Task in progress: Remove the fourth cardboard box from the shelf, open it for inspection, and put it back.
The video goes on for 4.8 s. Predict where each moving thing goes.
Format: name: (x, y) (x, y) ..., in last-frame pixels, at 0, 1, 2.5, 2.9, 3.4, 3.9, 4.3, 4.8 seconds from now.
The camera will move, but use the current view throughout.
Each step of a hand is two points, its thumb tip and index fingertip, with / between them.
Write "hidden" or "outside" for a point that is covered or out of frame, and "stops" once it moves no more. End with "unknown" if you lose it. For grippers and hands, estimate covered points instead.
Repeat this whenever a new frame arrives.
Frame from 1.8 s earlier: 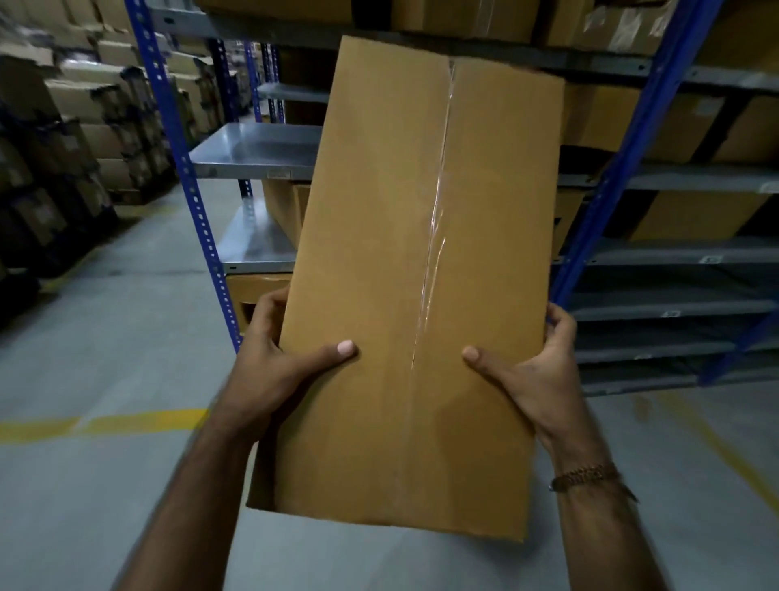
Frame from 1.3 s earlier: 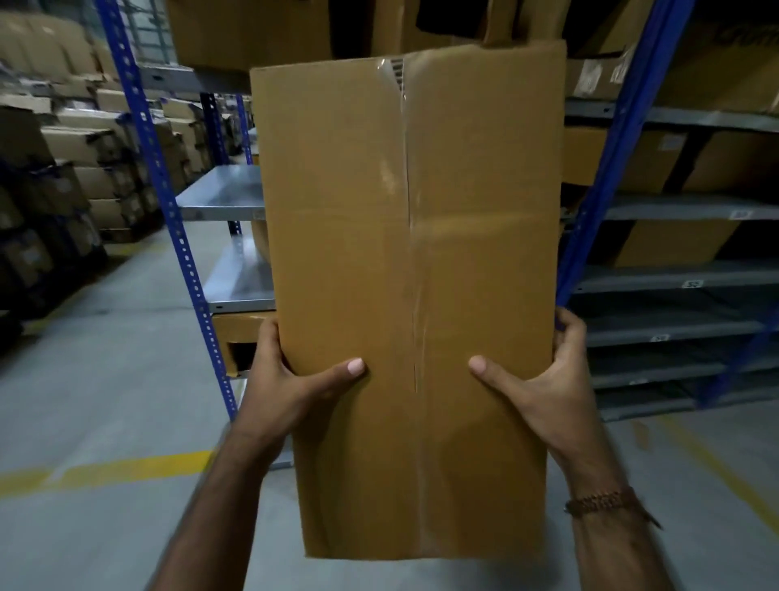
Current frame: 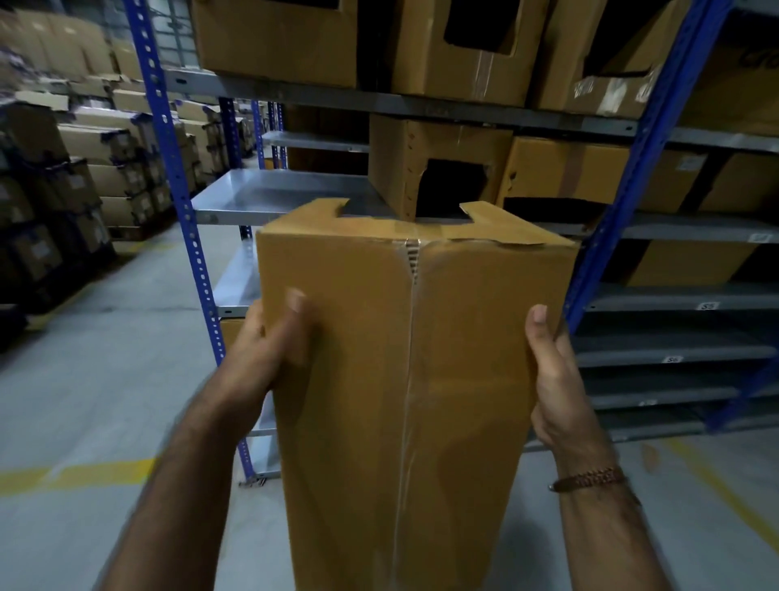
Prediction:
plain cardboard box with cut-out front: (411, 390) (395, 447) (292, 264) (295, 267) (299, 261) (300, 248) (300, 219) (309, 197)
left hand: (295, 286)/(297, 283) (356, 399)/(296, 378) (181, 308)/(128, 280) (207, 306)/(173, 281) (210, 299)/(169, 267) (224, 287)/(172, 265) (243, 231)/(174, 206) (249, 187)/(211, 182)
right hand: (538, 304)/(528, 287) (451, 409)/(495, 399) (362, 319)/(384, 306) (354, 314)/(370, 302) (362, 313)/(376, 308) (363, 292)/(378, 289) (341, 229)/(376, 217) (350, 194)/(395, 187)

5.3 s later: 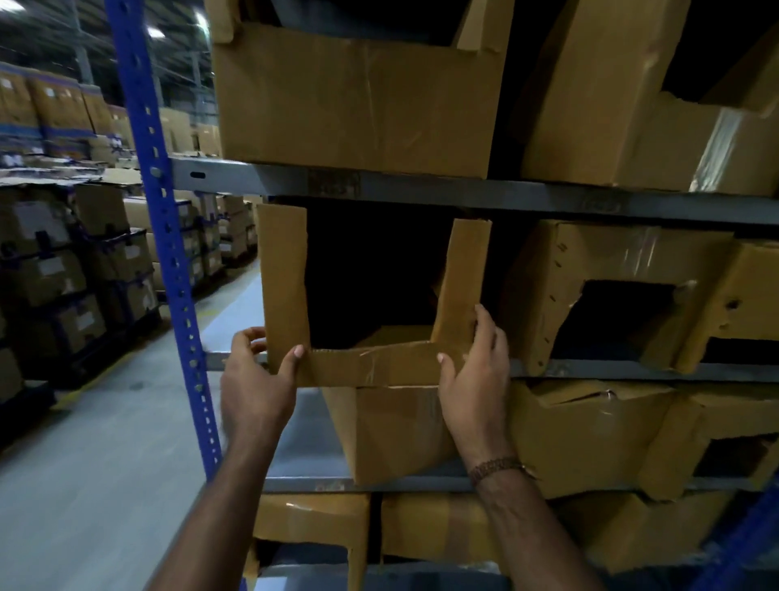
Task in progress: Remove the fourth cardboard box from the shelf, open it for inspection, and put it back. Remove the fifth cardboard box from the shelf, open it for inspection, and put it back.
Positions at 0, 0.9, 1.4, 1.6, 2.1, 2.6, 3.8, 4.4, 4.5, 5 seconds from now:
plain cardboard box with cut-out front: (372, 296) (358, 284) stops
stapled cardboard box with torn cut-out: (621, 299) (621, 299) (622, 291) (612, 297) (647, 297) (778, 374) hidden hidden hidden hidden
left hand: (300, 345)/(264, 332) (594, 319)/(525, 287) (545, 339)/(520, 300) (544, 344)/(518, 307) (571, 362)/(544, 338) (643, 462)/(669, 468) unknown
right hand: (444, 353)/(484, 303) (675, 323)/(684, 304) (673, 320)/(730, 290) (669, 325)/(702, 309) (729, 359)/(742, 348) outside unknown

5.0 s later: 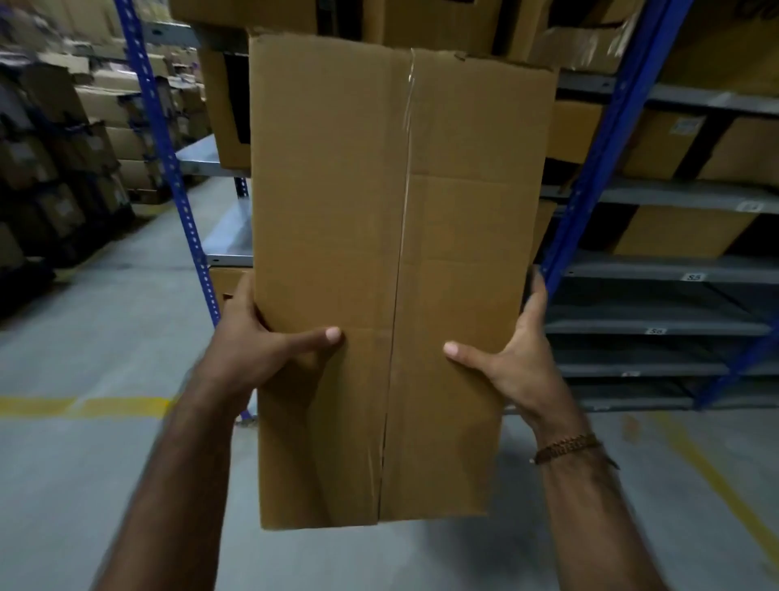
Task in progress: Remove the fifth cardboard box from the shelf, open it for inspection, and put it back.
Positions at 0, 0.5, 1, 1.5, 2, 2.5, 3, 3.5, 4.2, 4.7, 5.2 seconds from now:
stapled cardboard box with torn cut-out: (396, 286) (388, 314) (376, 319) (348, 334) (359, 366) (364, 414) (385, 431) (365, 412) (324, 428) (305, 405) (337, 389)
left hand: (340, 336)/(286, 268) (333, 313)/(268, 250) (155, 233)/(244, 243) (159, 256)/(241, 283) (252, 284)/(260, 319) (308, 332)/(271, 310) (332, 350)/(311, 337) (351, 358)/(346, 364) (353, 447)/(347, 440) (280, 465)/(280, 465) (359, 449)/(357, 441)
right hand: (441, 349)/(514, 275) (440, 302)/(494, 265) (557, 239)/(515, 231) (470, 278)/(454, 280) (422, 337)/(453, 332) (445, 315)/(451, 362) (451, 319)/(463, 331) (431, 324)/(424, 355) (368, 444)/(373, 419) (403, 413)/(405, 388) (372, 434)/(387, 424)

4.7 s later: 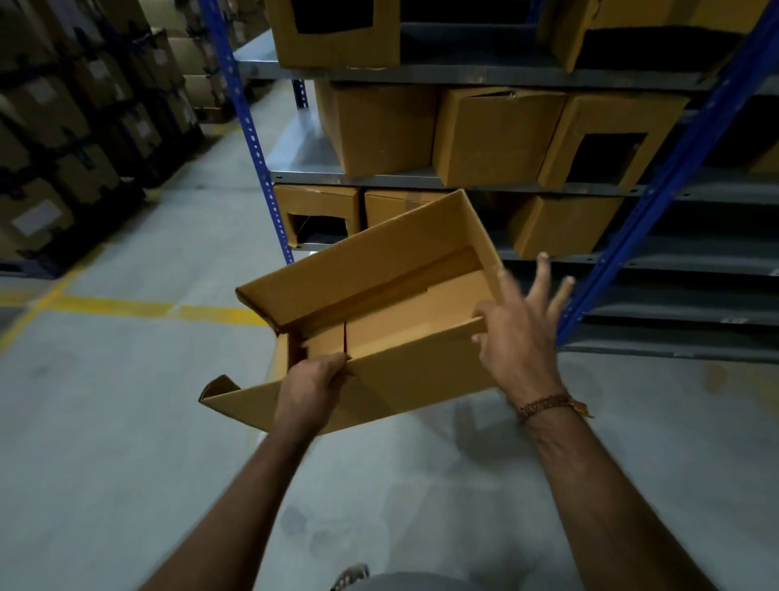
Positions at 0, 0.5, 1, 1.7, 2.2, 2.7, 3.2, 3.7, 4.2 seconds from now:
stapled cardboard box with torn cut-out: (371, 323) (405, 310) (393, 307) (408, 234) (478, 149) (534, 100) (545, 72) (565, 46) (551, 46)
left hand: (348, 377)/(348, 377) (426, 370)/(423, 362) (282, 335)/(280, 325) (301, 267)/(308, 266) (378, 158)/(384, 155) (460, 99)/(458, 84) (514, 34)/(469, 7) (521, 30)/outside (487, 17)/(462, 46)
right hand: (474, 340)/(478, 314) (439, 357)/(454, 349) (478, 308)/(477, 311) (482, 324)/(476, 317) (558, 202)/(574, 166) (631, 125)/(635, 103) (641, 44)/(644, 25) outside (706, 20)/(687, 34)

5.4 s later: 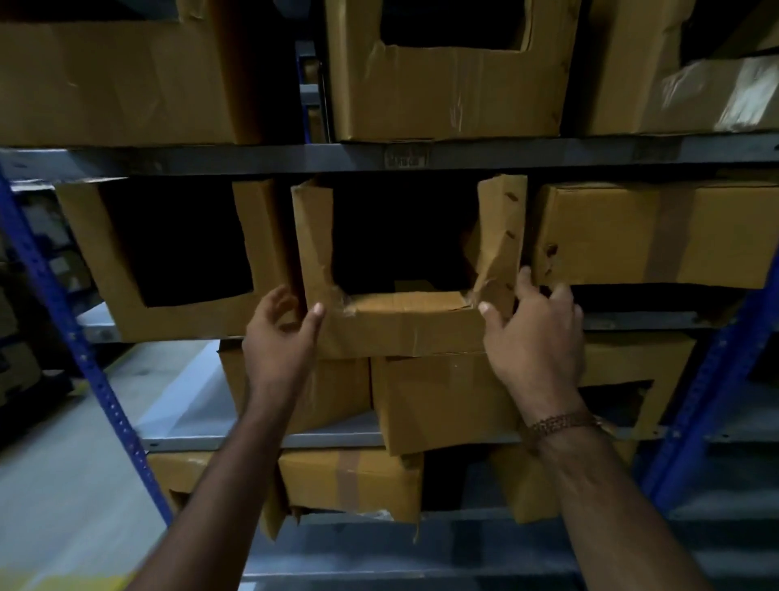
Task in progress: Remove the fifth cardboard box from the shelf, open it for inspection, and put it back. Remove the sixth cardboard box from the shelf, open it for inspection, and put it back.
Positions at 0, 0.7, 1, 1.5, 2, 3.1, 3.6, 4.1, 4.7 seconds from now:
stapled cardboard box with torn cut-out: (408, 268) (387, 259) stops
yellowish cardboard box with crossed brown tape: (655, 246) (655, 246) (655, 246) (654, 237) (694, 248) outside outside outside hidden
left hand: (319, 304)/(286, 281) (370, 310)/(312, 292) (525, 282)/(513, 257) (607, 257)/(548, 235) (673, 255)/(585, 229) (732, 496)/(679, 436) outside unknown
right hand: (490, 298)/(538, 254) (525, 288)/(517, 287) (632, 265)/(624, 264) (713, 245)/outside outside outside unknown

